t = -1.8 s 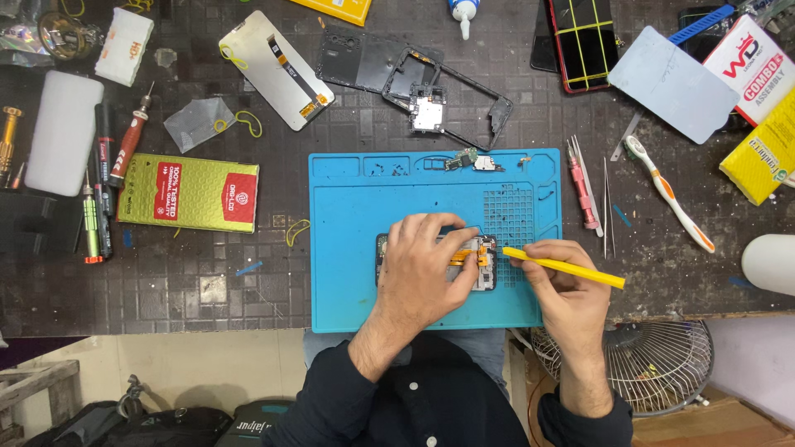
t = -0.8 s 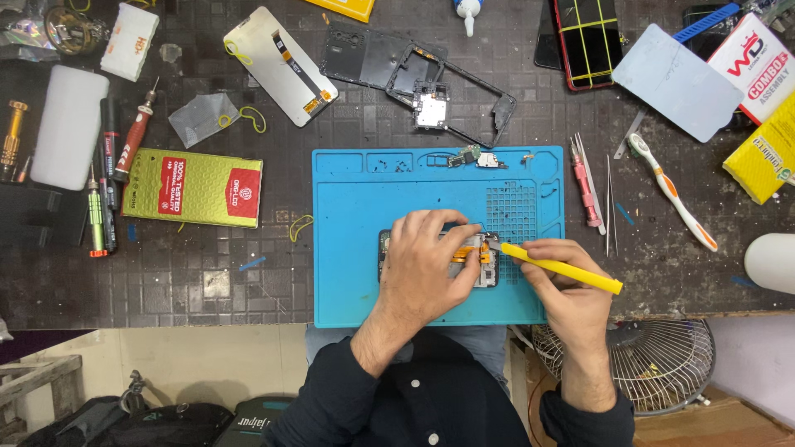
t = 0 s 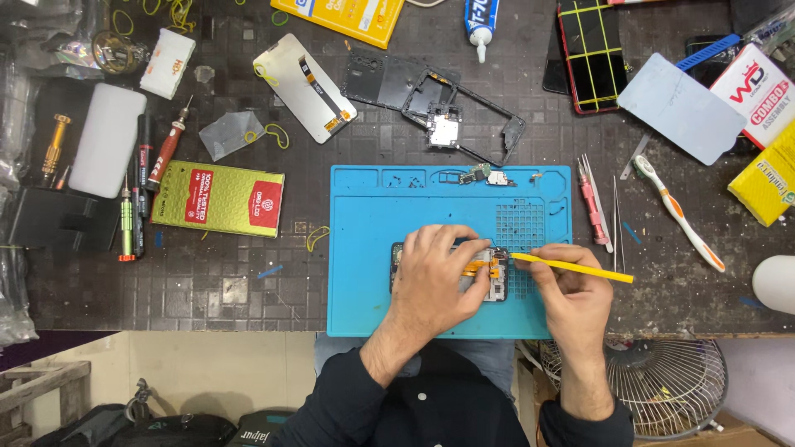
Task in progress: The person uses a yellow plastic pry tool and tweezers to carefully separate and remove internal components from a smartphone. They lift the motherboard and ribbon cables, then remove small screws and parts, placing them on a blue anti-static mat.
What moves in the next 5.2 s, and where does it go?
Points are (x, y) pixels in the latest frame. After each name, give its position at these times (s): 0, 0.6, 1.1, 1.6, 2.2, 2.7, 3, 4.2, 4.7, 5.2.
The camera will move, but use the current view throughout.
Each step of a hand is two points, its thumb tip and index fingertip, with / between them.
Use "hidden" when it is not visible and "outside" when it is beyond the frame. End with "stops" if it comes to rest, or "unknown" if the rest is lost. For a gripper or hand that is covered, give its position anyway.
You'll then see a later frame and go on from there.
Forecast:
yellow utility knife pry tool: (570, 267) (570, 251) (571, 251) (578, 251) (582, 251) (585, 247) (566, 255) (551, 261) (550, 265) (549, 228)
opened smartphone chassis: (448, 273) (447, 275) (436, 273) (427, 280) (426, 270) stops
left hand: (483, 272)/(485, 244) (495, 295)/(484, 253) (483, 279)/(475, 247) (471, 311)/(477, 256) (470, 241)/(471, 227) (475, 253)/(467, 236) (475, 250)/(467, 235) stops
right hand: (536, 264)/(542, 255) (542, 249)/(543, 242) (545, 248)/(545, 243) (549, 249)/(551, 241) (558, 245)/(556, 239) (561, 245)/(566, 235) (539, 255)/(547, 247) (525, 259)/(532, 254) (523, 262)/(532, 256) (526, 230)/(526, 226)

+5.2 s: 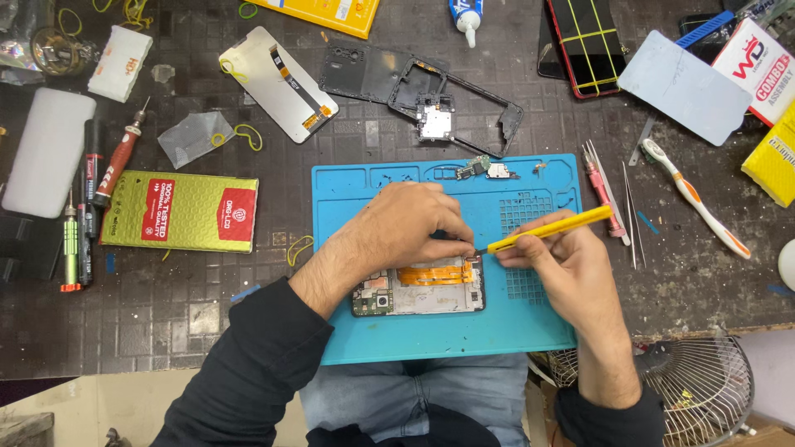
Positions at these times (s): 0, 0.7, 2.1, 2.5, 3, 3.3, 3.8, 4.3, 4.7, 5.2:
yellow utility knife pry tool: (548, 230) (521, 209) (549, 303) (525, 326) (515, 322) (513, 323) (520, 320) (518, 321) (515, 321) (509, 325)
orange ribbon cable: (435, 274) (435, 274) (456, 253) (464, 256) stops
left hand: (470, 256)/(465, 248) (468, 255)/(461, 247) (456, 257)/(443, 250) (454, 254)/(445, 250) (454, 249)/(451, 249) (456, 249)/(452, 247) (457, 266)/(463, 258) (457, 264)/(453, 253) stops
right hand: (524, 233)/(522, 229) (505, 221)/(503, 225) (511, 292)/(531, 288) (489, 303)/(514, 308) (484, 304)/(504, 306) (482, 305)/(502, 308) (486, 299)/(510, 301) (485, 299)/(507, 302) (484, 297)/(506, 303) (479, 304)/(497, 308)

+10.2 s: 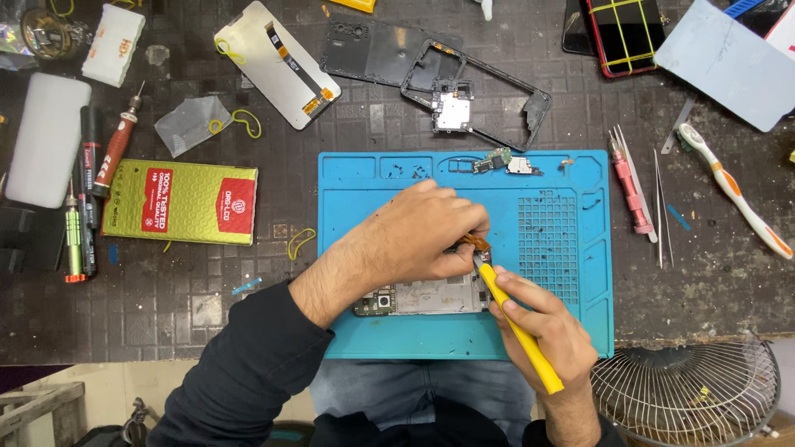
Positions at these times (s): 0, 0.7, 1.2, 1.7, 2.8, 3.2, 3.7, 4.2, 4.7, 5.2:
yellow utility knife pry tool: (518, 325) (528, 329) (535, 320) (538, 319) (541, 317) (544, 320) (565, 311) (567, 305) (566, 302) (568, 298)
orange ribbon cable: (475, 241) (472, 242) (475, 235) (470, 227) (380, 130) (386, 132) stops
thin black antenna wire: hidden hidden hidden hidden (441, 239) (441, 239) (467, 239) (454, 236) (447, 231) (446, 237)
left hand: (470, 254)/(465, 241) (470, 258)/(466, 238) (466, 257)/(471, 238) (464, 244)/(469, 230) (397, 131)/(400, 113) (422, 156)/(412, 102) (466, 260)/(448, 241) (427, 254)/(406, 231) (403, 258)/(398, 237) (402, 251)/(402, 241)
right hand: (485, 304)/(512, 305) (498, 298)/(523, 310) (505, 293)/(528, 295) (505, 289)/(530, 290) (506, 288)/(532, 288) (508, 293)/(534, 293) (530, 286)/(557, 286) (532, 284)/(558, 280) stops

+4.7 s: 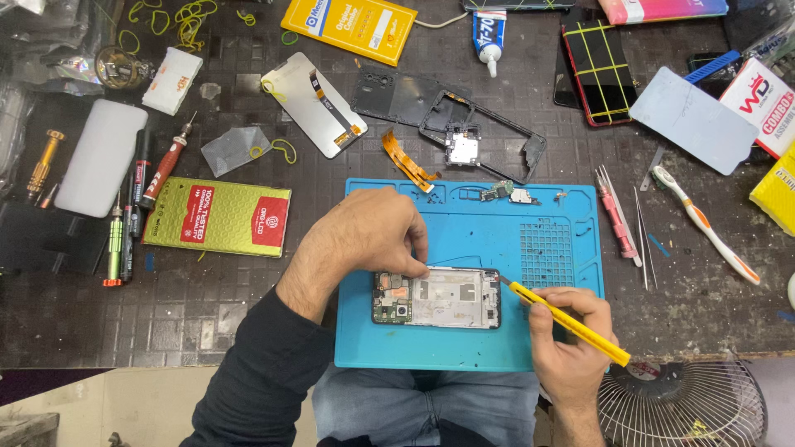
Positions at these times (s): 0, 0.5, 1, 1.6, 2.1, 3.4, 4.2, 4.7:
yellow utility knife pry tool: (566, 322) (567, 318) (568, 321) (508, 271) (461, 276) (435, 280) (437, 261) (427, 263)
thin black antenna wire: (457, 256) (456, 260) (458, 262) (455, 266) (423, 272) (407, 274) (430, 272) hidden
left hand: (417, 278)/(413, 260) (418, 271)/(417, 263) (423, 278)/(422, 266) (405, 283)/(405, 258) (380, 277)/(381, 261) (368, 273)/(365, 268) (388, 273)/(386, 260) (386, 187)/(403, 157)
right hand: (536, 302)/(556, 298) (536, 303)/(556, 298) (537, 305)/(554, 300) (511, 288)/(498, 254) (475, 278)/(466, 262) (449, 292)/(446, 267) (463, 288)/(452, 258) (437, 280)/(446, 265)

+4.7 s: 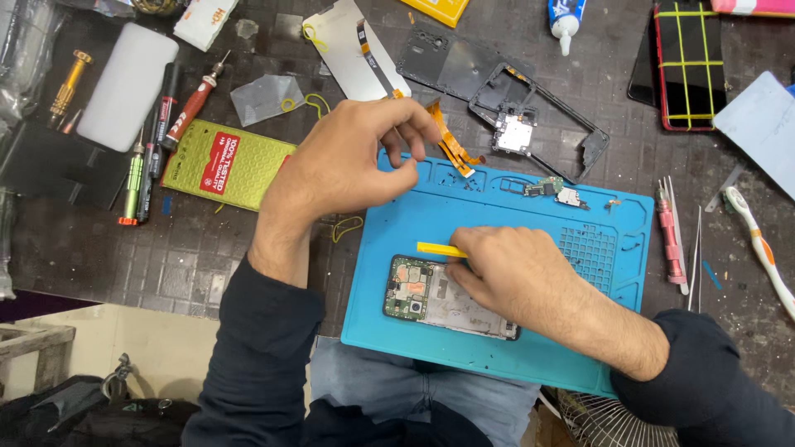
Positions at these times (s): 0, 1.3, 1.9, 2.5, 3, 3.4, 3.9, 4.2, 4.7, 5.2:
yellow utility knife pry tool: (445, 251) (481, 251) (478, 246) (493, 214) (540, 148) (539, 146) (591, 128) (553, 212) (536, 235) (527, 253)
opened smartphone chassis: (452, 297) (470, 303) (482, 298) (484, 297) stops
thin black antenna wire: hidden hidden hidden (483, 252) (511, 184) (503, 180) stops
left hand: (415, 165)/(440, 133) (446, 335)/(440, 268) (456, 331)/(449, 258) (456, 330)/(451, 261) (457, 327)/(447, 252) (459, 327)/(447, 250) (463, 333)/(452, 252) stops
right hand: (452, 271)/(465, 256) (496, 278)/(504, 253) (482, 267)/(480, 264) (496, 236)/(490, 245) (518, 170)/(521, 160) (516, 168)/(518, 157) (579, 150)/(567, 142) (539, 221)/(540, 200) (520, 243)/(525, 227) (506, 258)/(514, 245)

